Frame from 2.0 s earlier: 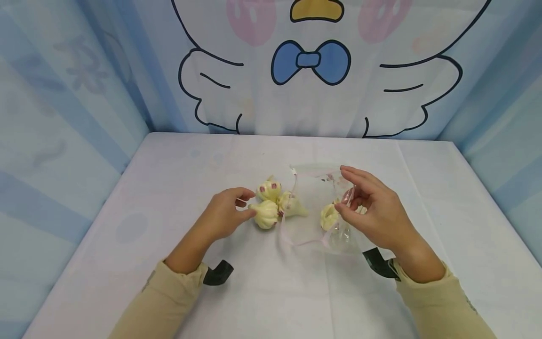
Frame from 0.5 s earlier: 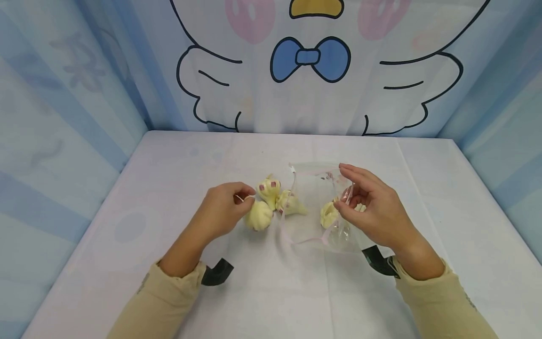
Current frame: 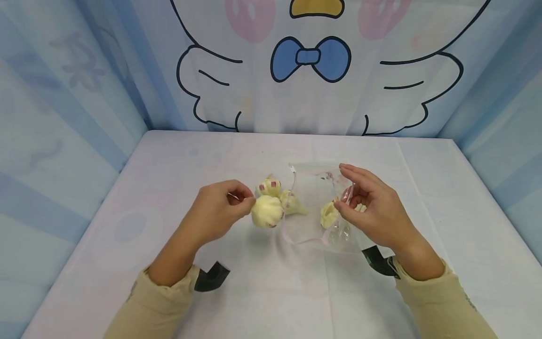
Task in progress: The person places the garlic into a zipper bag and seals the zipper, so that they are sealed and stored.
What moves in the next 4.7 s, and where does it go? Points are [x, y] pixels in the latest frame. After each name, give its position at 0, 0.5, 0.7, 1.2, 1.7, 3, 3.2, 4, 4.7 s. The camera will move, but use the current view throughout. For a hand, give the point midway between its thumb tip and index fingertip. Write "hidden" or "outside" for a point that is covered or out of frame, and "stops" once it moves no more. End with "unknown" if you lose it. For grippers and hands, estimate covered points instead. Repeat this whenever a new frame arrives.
pale yellow garlic bulb: [267, 212] [274, 207] [279, 206] [294, 210] [309, 216] [321, 213] [320, 212] [324, 206] [324, 210]
left hand: [254, 201] [255, 205] [257, 205] [276, 212] [293, 218] [312, 214] stops

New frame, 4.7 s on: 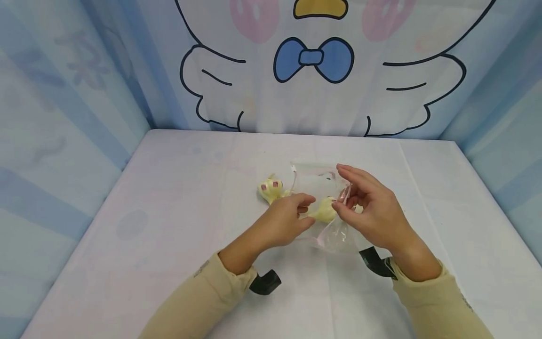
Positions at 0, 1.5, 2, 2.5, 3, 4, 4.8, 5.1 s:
left hand: [316, 210] [275, 186] [274, 185] [273, 188] [270, 186] [262, 184] [273, 182] [277, 180]

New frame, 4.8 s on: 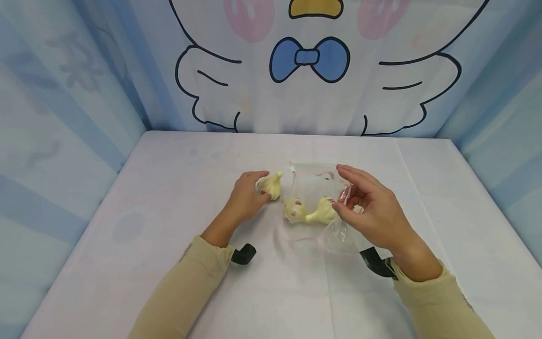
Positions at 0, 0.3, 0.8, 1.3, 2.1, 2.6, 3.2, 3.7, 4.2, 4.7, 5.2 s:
pale yellow garlic bulb: [270, 187] [271, 186] [273, 186] [271, 187] [271, 186] [263, 179] [265, 178] [282, 192] [297, 207] [304, 216] [310, 218]
left hand: [270, 183] [274, 180] [276, 185] [275, 182] [271, 181] [257, 177] [253, 178] [267, 189] [283, 202] [294, 211] [302, 217]

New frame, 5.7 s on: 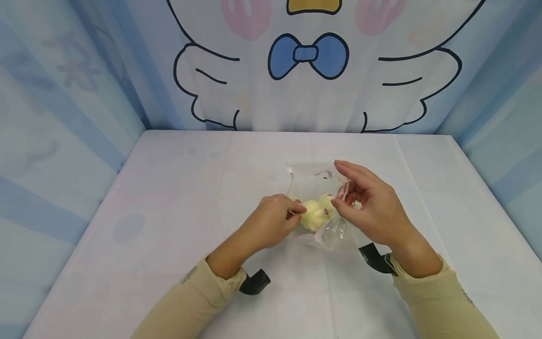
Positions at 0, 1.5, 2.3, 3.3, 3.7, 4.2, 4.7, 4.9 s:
pale yellow garlic bulb: [313, 215] [324, 206] [326, 208] [334, 206] stops
left hand: [305, 213] [319, 207] [322, 207] [296, 203] [279, 196] [287, 201] [292, 199] [292, 199]
right hand: [336, 184] [333, 184] [334, 185] [338, 184] [343, 181] [350, 179] stops

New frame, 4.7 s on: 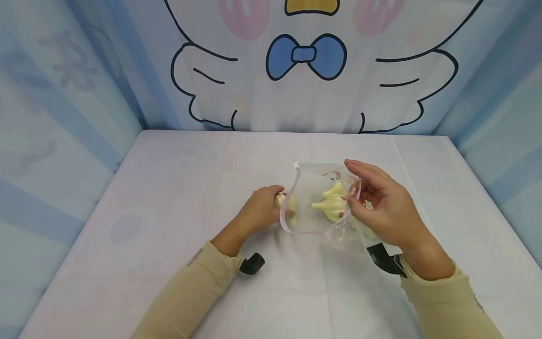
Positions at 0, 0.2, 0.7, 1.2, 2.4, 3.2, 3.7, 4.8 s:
pale yellow garlic bulb: [286, 205] [287, 204] [284, 203] [280, 198] [267, 181] [287, 189] [308, 205] [324, 213]
left hand: [290, 199] [290, 199] [292, 201] [288, 197] [268, 179] [278, 195] [295, 207] [314, 211]

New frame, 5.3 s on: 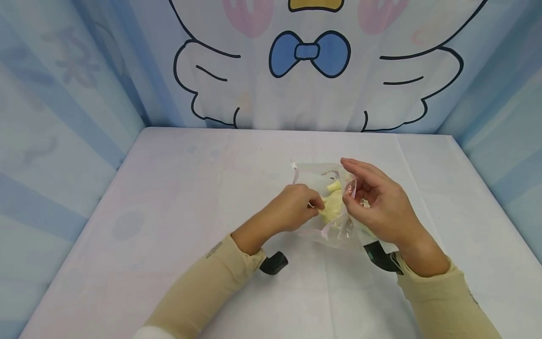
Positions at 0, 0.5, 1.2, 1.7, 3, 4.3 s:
clear plastic zipper bag: [328, 203] [328, 202] [328, 202] [328, 201] [326, 201] [321, 171]
left hand: [321, 211] [321, 205] [325, 209] [309, 198] [295, 166] [269, 168]
right hand: [344, 179] [344, 180] [345, 180] [346, 179] [347, 185] [364, 195]

